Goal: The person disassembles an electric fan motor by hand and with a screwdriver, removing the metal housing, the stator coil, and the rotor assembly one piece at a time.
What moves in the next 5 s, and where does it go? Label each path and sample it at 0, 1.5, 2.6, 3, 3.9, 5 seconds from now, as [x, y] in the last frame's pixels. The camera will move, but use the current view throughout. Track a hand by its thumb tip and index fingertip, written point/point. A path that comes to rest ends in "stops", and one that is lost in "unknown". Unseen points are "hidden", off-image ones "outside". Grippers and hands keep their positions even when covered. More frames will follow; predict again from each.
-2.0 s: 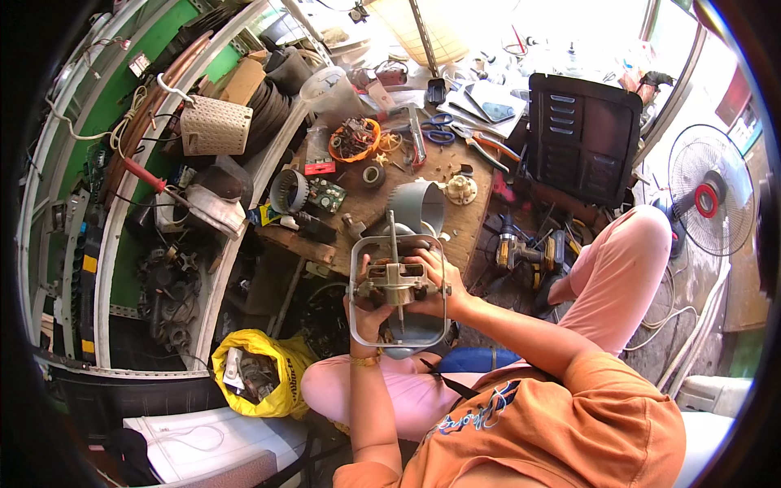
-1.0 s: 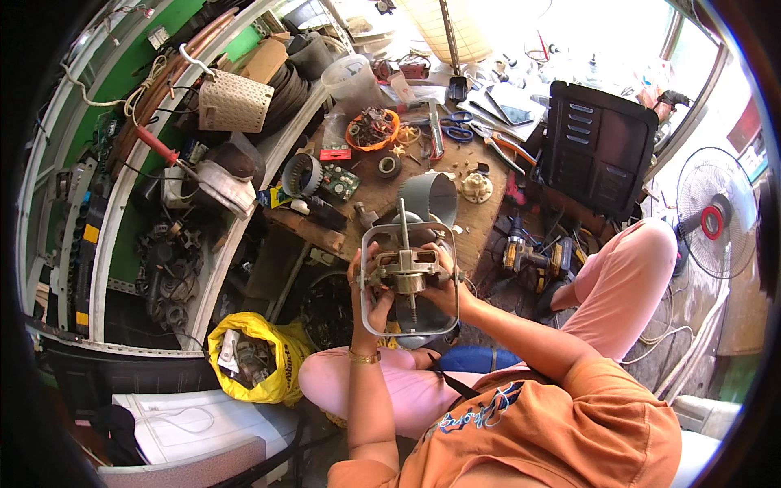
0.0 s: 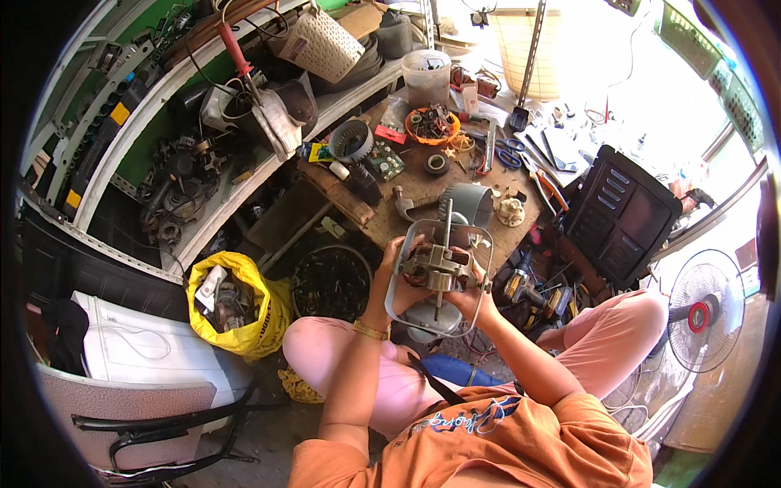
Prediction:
gray fan housing with metal motor bracket and rotor: [438, 277] [456, 273] [435, 279] [423, 276] stops
stator with copper coil: [423, 265] [440, 263] [436, 264] [431, 266] [421, 271] hidden
left hand: [438, 288]/[419, 235] [434, 286]/[422, 238] [435, 297]/[428, 253] [402, 262]/[400, 245] [385, 255]/[413, 246] [378, 250]/[408, 240]
right hand: [436, 291]/[448, 250] [451, 290]/[453, 258] [431, 284]/[434, 251] [415, 276]/[407, 250] [432, 294]/[434, 247] [417, 283]/[432, 252]

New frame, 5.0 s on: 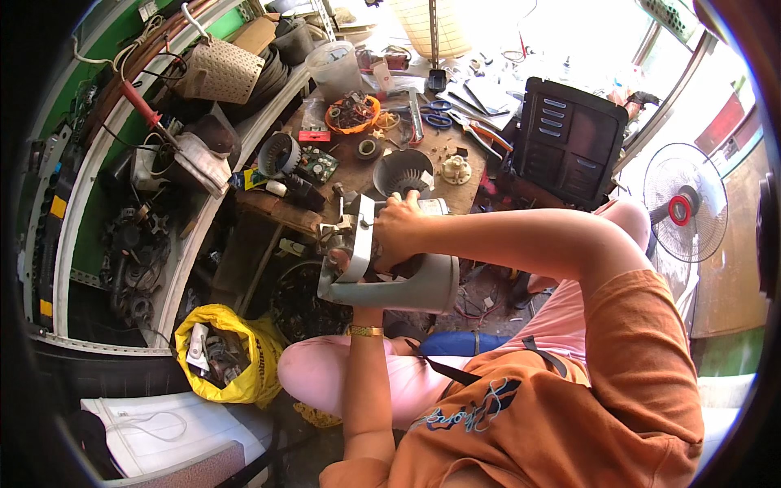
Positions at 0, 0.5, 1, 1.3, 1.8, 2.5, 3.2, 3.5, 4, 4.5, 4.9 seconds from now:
gray fan housing with metal motor bracket and rotor: [384, 262] [384, 271] [390, 271] [386, 272] [400, 270] [425, 275] [419, 222] stops
stator with copper coil: hidden [380, 247] [403, 250] [416, 226] [437, 157] [376, 188] [348, 138] [347, 147] [343, 159] [321, 185] [307, 231]
gray vented plastic motor cover: [403, 174] [403, 174] [403, 174] [403, 174] [409, 192] [379, 194] [340, 197] [334, 211] [337, 218] [342, 224] [346, 229]
left hand: [338, 254]/[363, 233] [333, 256]/[361, 233] [330, 267]/[362, 240] [317, 272]/[354, 241] [321, 277]/[377, 237] [361, 287]/[409, 253] [439, 247]/[409, 202] [439, 243]/[411, 197] [426, 238]/[409, 201] [285, 219]/[329, 192] [273, 244]/[303, 212]
right hand: [386, 272]/[391, 237] [386, 268]/[398, 234] [388, 254]/[400, 231] [406, 221]/[418, 211] [453, 144]/[433, 153] [385, 169]/[376, 180] [360, 118]/[346, 128] [358, 128]/[347, 139] [345, 141]/[340, 150] [327, 180]/[328, 178] [352, 153]/[332, 117]

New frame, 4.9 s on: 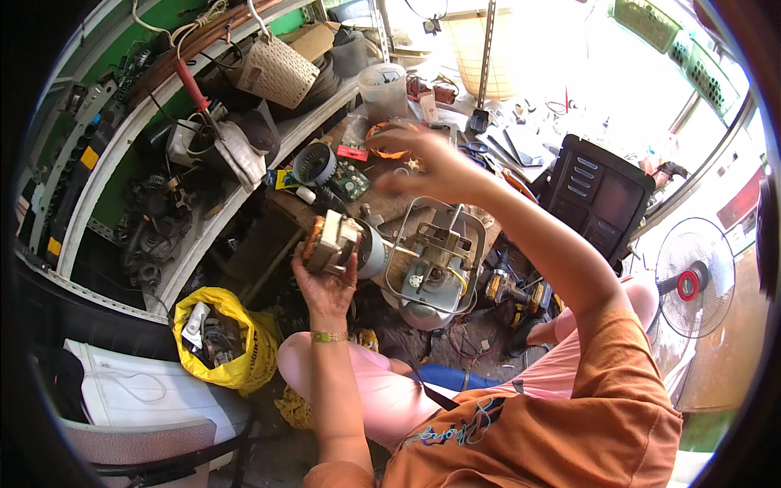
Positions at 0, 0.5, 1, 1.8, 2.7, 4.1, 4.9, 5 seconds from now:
stator with copper coil: [332, 244] [346, 259] [395, 255] [403, 254] [411, 257] [440, 270] [463, 289] [475, 291]
left hand: [297, 248]/[332, 225] [327, 270]/[331, 242] [397, 265]/[373, 238] [408, 258]/[391, 232] [423, 272]/[408, 234] [424, 299]/[423, 258] [398, 246]/[375, 226] [402, 241]/[379, 213]
right hand: [392, 185]/[380, 145] [494, 263]/[493, 258] [448, 266]/[445, 266] [433, 259]/[427, 245] [430, 263]/[429, 250] [422, 280]/[433, 266] [473, 288]/[473, 270] [483, 288]/[480, 271]

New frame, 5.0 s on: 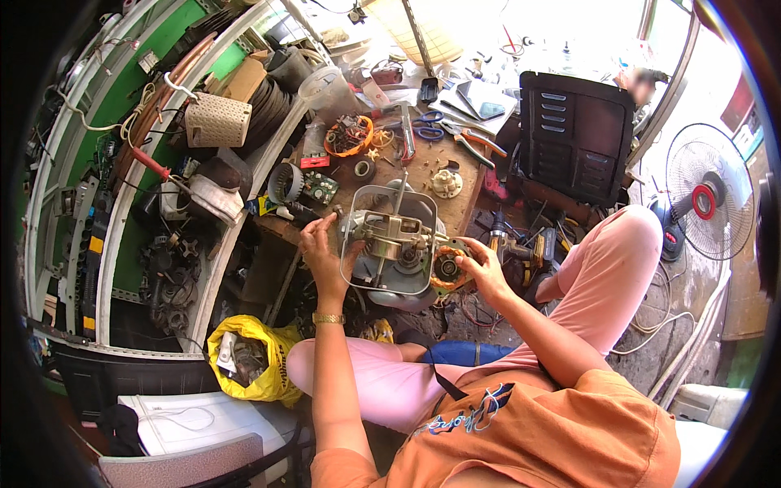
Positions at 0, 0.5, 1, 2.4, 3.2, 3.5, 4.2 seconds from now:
gray fan housing with metal motor bracket and rotor: [392, 244] [382, 249] [384, 250] [393, 247] [403, 245] [400, 241] [408, 245]
stator with copper coil: [449, 265] [451, 270] [460, 255] [456, 255] [456, 253] [464, 254] [485, 261]
left hand: [359, 238]/[330, 219] [337, 226]/[346, 227] [342, 230]/[357, 237] [370, 277]/[344, 214] [375, 243]/[377, 239] [346, 230]/[354, 238] [338, 198]/[355, 216]
right hand: [454, 261]/[451, 243] [459, 259]/[450, 244] [475, 240]/[453, 239] [467, 241]/[444, 240] [466, 242]/[443, 240] [474, 241]/[449, 239] [484, 246]/[458, 239]

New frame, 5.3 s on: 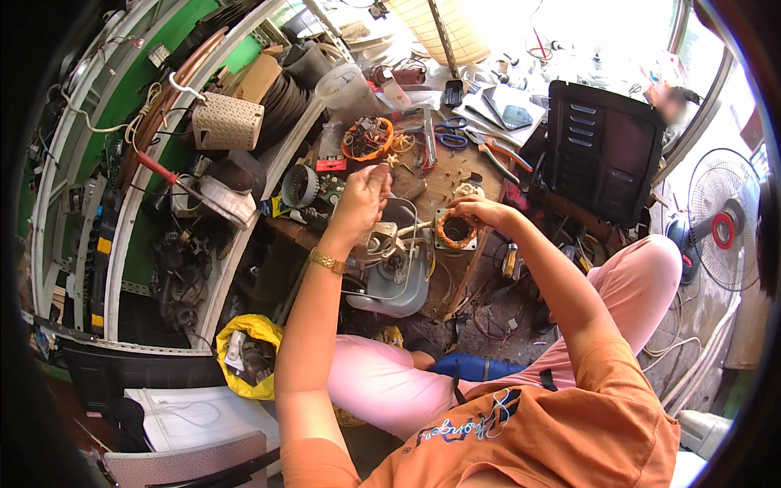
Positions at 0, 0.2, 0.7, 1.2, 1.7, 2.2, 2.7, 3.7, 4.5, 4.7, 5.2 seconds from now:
left hand: [385, 164]/[383, 191] [406, 170]/[399, 195] [414, 167]/[406, 192] [420, 164]/[415, 187] [388, 174]/[383, 154] [343, 220]/[352, 202] [344, 236]/[359, 215] [330, 244]/[347, 230] [350, 247]/[339, 231] [348, 245]/[339, 229] [333, 259]/[310, 243]
right hand: [450, 212]/[445, 211] [449, 217]/[445, 214] [445, 211]/[444, 200] [382, 242]/[387, 221] [399, 206]/[401, 218] [400, 206]/[398, 228] [404, 207]/[399, 230] [393, 214]/[385, 234] [388, 215]/[377, 236] stops

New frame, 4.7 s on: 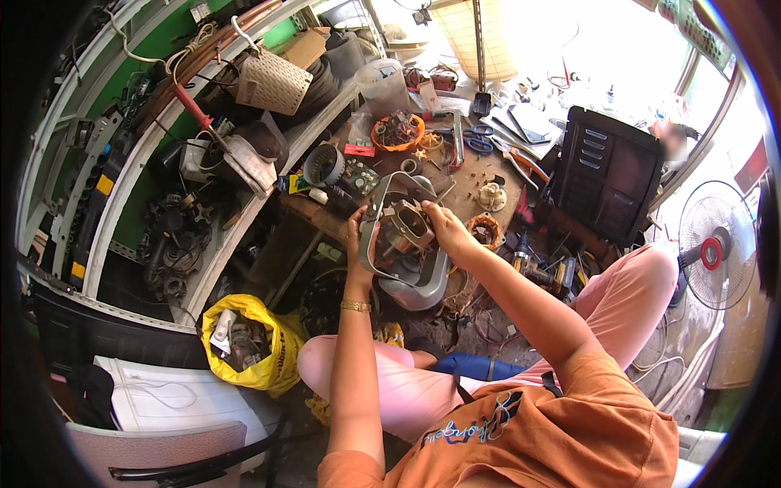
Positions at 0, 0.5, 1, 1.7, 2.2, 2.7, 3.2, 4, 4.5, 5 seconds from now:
gray fan housing with metal motor bracket and rotor: [405, 240] [406, 240] [403, 240] [405, 241] [397, 242] [395, 241] [398, 243] [390, 244] [397, 243] [400, 242]
left hand: [377, 224]/[365, 209] [373, 229]/[346, 212] [373, 208]/[356, 220] [391, 216]/[383, 230] [378, 220]/[372, 223] [368, 219]/[368, 204] [357, 225]/[358, 210] [362, 230]/[365, 222] [362, 233]/[359, 218] [362, 236]/[358, 213]
right hand: [424, 200]/[407, 219] [416, 202]/[400, 222] [409, 206]/[395, 215] [404, 225]/[397, 218] [436, 261]/[430, 245] [433, 279]/[423, 243] [441, 264]/[428, 239] [407, 250]/[407, 231] [441, 240]/[436, 235] [414, 238]/[422, 215]

